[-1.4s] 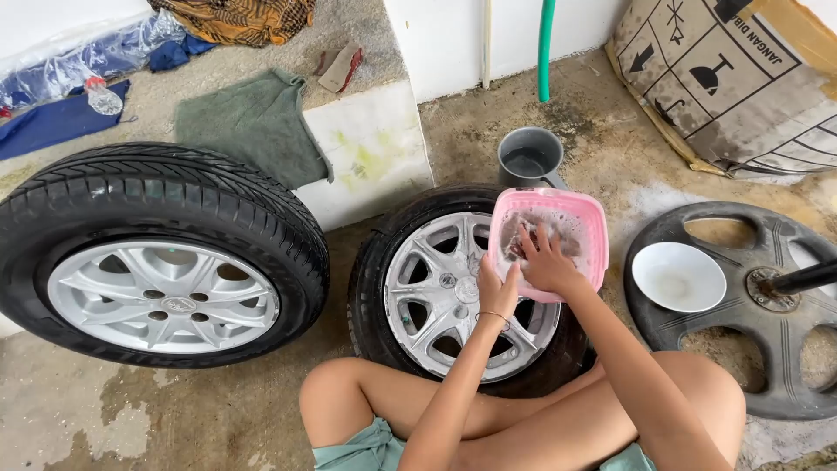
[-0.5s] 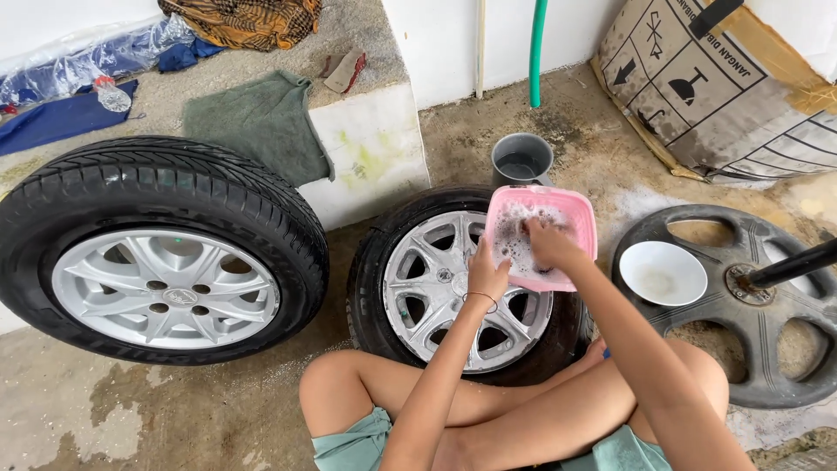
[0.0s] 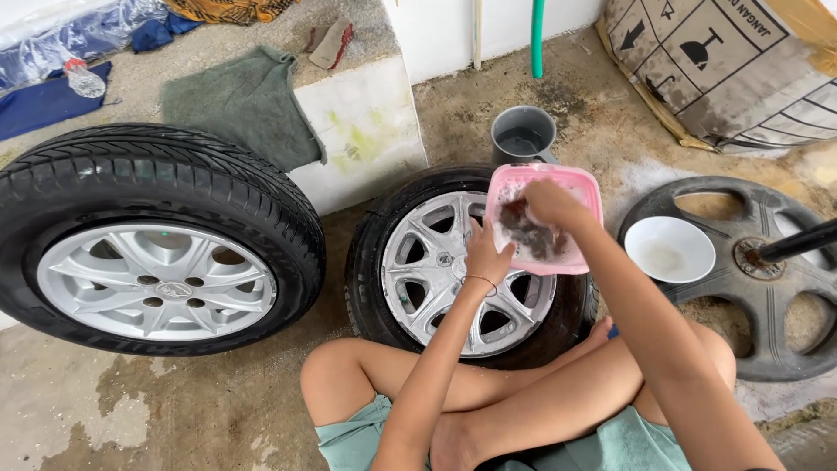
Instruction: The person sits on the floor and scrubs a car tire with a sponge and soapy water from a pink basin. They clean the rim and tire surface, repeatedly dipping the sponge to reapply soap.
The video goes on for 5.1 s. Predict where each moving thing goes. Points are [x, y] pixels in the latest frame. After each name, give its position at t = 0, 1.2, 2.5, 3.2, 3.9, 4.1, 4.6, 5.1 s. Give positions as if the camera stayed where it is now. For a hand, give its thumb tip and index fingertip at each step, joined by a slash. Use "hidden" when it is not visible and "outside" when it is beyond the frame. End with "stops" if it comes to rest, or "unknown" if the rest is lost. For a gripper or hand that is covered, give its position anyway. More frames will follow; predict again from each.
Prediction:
pink plastic basin: [544, 218] [546, 219] [507, 214] [391, 181] [378, 176] stops
dark red scouring pad: [514, 209] [561, 198] [532, 200] [411, 158] [405, 153] [468, 140] [503, 235] [525, 212]
left hand: [518, 247]/[488, 219] [546, 193]/[546, 192] [456, 211]/[449, 209] [341, 191]/[337, 191] [358, 196]/[333, 177] [374, 207]/[363, 186] [459, 268]/[449, 247] [460, 265]/[451, 241]
right hand: [535, 216]/[535, 214] [561, 189]/[551, 184] [543, 203]/[552, 206] [422, 153]/[424, 156] [405, 150]/[411, 146] [473, 137]/[471, 140] [492, 260]/[491, 234] [498, 228]/[510, 204]

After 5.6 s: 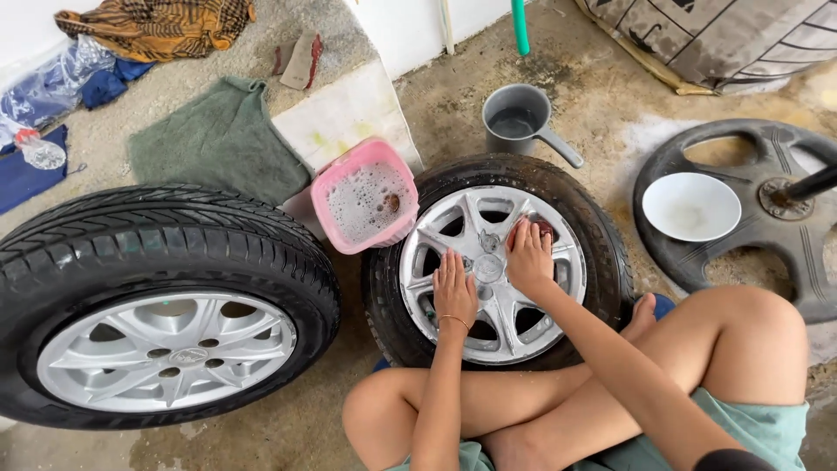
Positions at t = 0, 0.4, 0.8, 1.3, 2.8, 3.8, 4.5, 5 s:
dark red scouring pad: [531, 232] [535, 244] [533, 238] [540, 242] [540, 241] [550, 235] [545, 212] [545, 224]
left hand: [472, 276]/[459, 254] [471, 278]/[459, 256] [468, 278]/[458, 257] [467, 279]/[458, 257] [474, 284]/[465, 271] stops
right hand: [505, 245]/[524, 222] [524, 256]/[528, 247] [516, 249]/[525, 260] [534, 253]/[537, 249] [522, 249]/[532, 253] [544, 248]/[550, 246] [544, 215]/[547, 208] [549, 250]/[535, 230]

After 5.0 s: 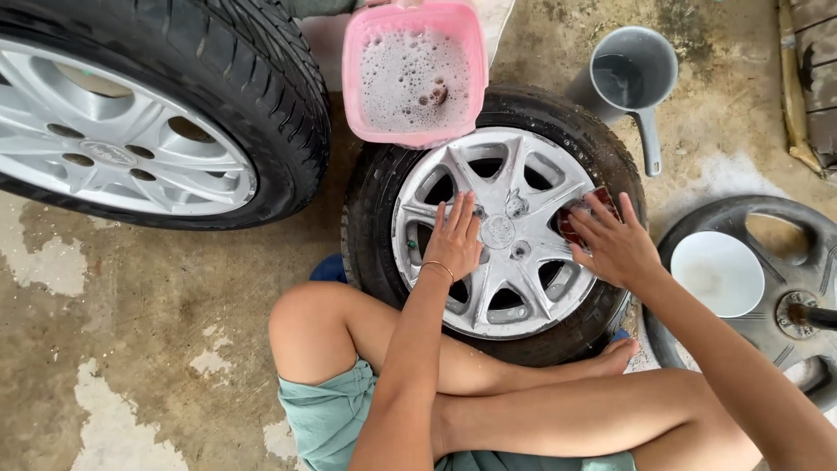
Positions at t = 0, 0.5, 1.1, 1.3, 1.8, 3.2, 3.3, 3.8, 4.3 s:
dark red scouring pad: [586, 216] [582, 223] [578, 221] [569, 233] [598, 231] [567, 175] [520, 204] [575, 172] [531, 157]
right hand: [572, 246]/[569, 216] [546, 252]/[576, 229] [543, 249]/[574, 247] [543, 240]/[576, 246] [594, 256]/[590, 233] [567, 206]/[559, 192] [532, 235]/[512, 206] [576, 195]/[569, 174] [534, 177]/[525, 169]

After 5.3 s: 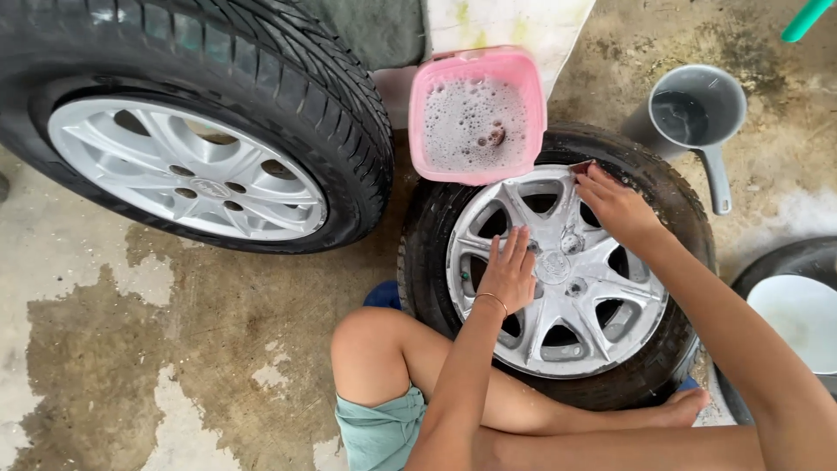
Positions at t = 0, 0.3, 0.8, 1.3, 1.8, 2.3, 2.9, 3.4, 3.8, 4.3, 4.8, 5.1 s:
dark red scouring pad: [585, 171] [664, 214] [571, 224] [573, 198] [556, 234] [575, 261] [705, 336] [689, 285] [590, 296] [540, 302] [551, 242] [479, 129]
left hand: [534, 277]/[530, 255] [534, 278]/[527, 257] [530, 276]/[528, 257] [529, 274]/[526, 257] [525, 271]/[520, 253] [553, 285]/[568, 247] [651, 295]/[668, 275] [617, 270]/[641, 254] [589, 282]/[601, 220] [529, 310]/[522, 283] [483, 264]/[470, 251] [451, 179]/[415, 187]
right hand: [605, 205]/[576, 186] [679, 242]/[656, 237] [585, 237]/[576, 193] [578, 212]/[570, 201] [550, 262]/[531, 244] [578, 286]/[566, 278] [700, 391]/[675, 347] [669, 359]/[622, 321] [620, 316]/[591, 292] [560, 307]/[560, 291] [557, 247]/[559, 236] [498, 116]/[510, 105]

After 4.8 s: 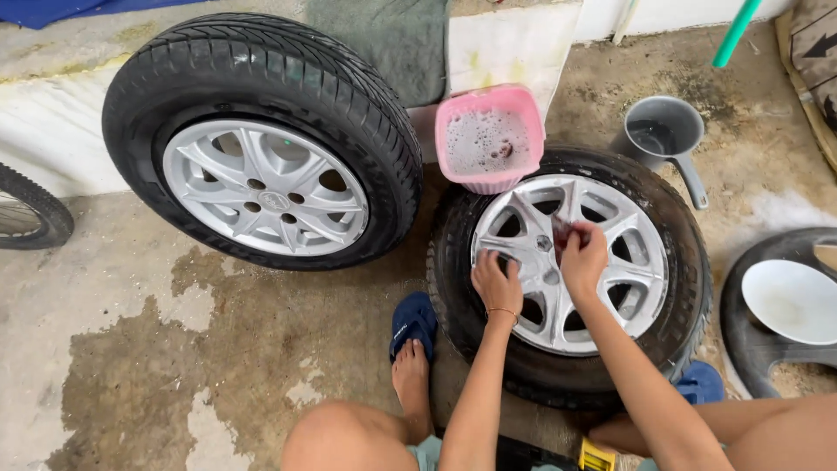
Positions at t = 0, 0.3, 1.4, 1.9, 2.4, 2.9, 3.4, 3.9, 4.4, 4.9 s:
pink plastic basin: [489, 136] [489, 136] [760, 300] [774, 391] [749, 378] [755, 397] [768, 394] stops
dark red scouring pad: [569, 237] [501, 144] [755, 391] [755, 391] [755, 391] hidden hidden hidden hidden hidden
brown scrub brush: [505, 150] hidden hidden hidden hidden hidden hidden [671, 313] [662, 351] [669, 344]
left hand: [512, 260]/[498, 253] [482, 183]/[449, 198] [704, 327]/[670, 279] [712, 400]/[699, 358] [698, 396]/[692, 354] [714, 427]/[698, 393] [703, 403]/[700, 393] [644, 280]/[644, 270] [616, 301]/[609, 269] [623, 305]/[610, 269]
right hand: [575, 236]/[575, 227] [518, 129]/[525, 123] [830, 350]/[821, 334] [821, 437]/[827, 419] [788, 418]/[803, 403] [688, 372]/[711, 357] [697, 382]/[714, 389] [669, 330]/[694, 302] [660, 366]/[679, 332] [659, 356]/[692, 327]

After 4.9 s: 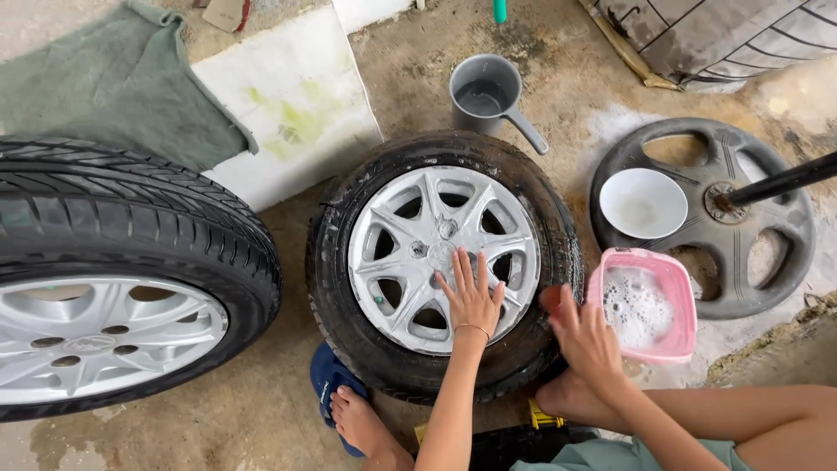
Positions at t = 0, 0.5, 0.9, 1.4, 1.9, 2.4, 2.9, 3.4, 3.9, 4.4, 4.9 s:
brown scrub brush: [553, 302] [555, 297] [544, 313] [538, 326] [543, 336] [540, 339] [560, 307] [511, 367] [524, 366] [635, 294] [623, 279]
left hand: [504, 284]/[481, 254] [503, 281]/[480, 251] [503, 281]/[480, 250] [503, 281]/[481, 251] [503, 279]/[481, 248] [501, 279]/[479, 250] [467, 293]/[470, 266] [465, 297]/[468, 273] [468, 287]/[462, 267] [502, 293]/[496, 272] [480, 289]/[474, 269]
right hand: [547, 322]/[563, 284] [549, 315]/[571, 280] [533, 330]/[558, 300] [530, 346]/[550, 317] [536, 357]/[557, 322] [526, 375]/[538, 319] [553, 323]/[565, 321] [511, 389]/[517, 355] [527, 387]/[530, 352] [618, 292]/[657, 304] [618, 289]/[640, 287]

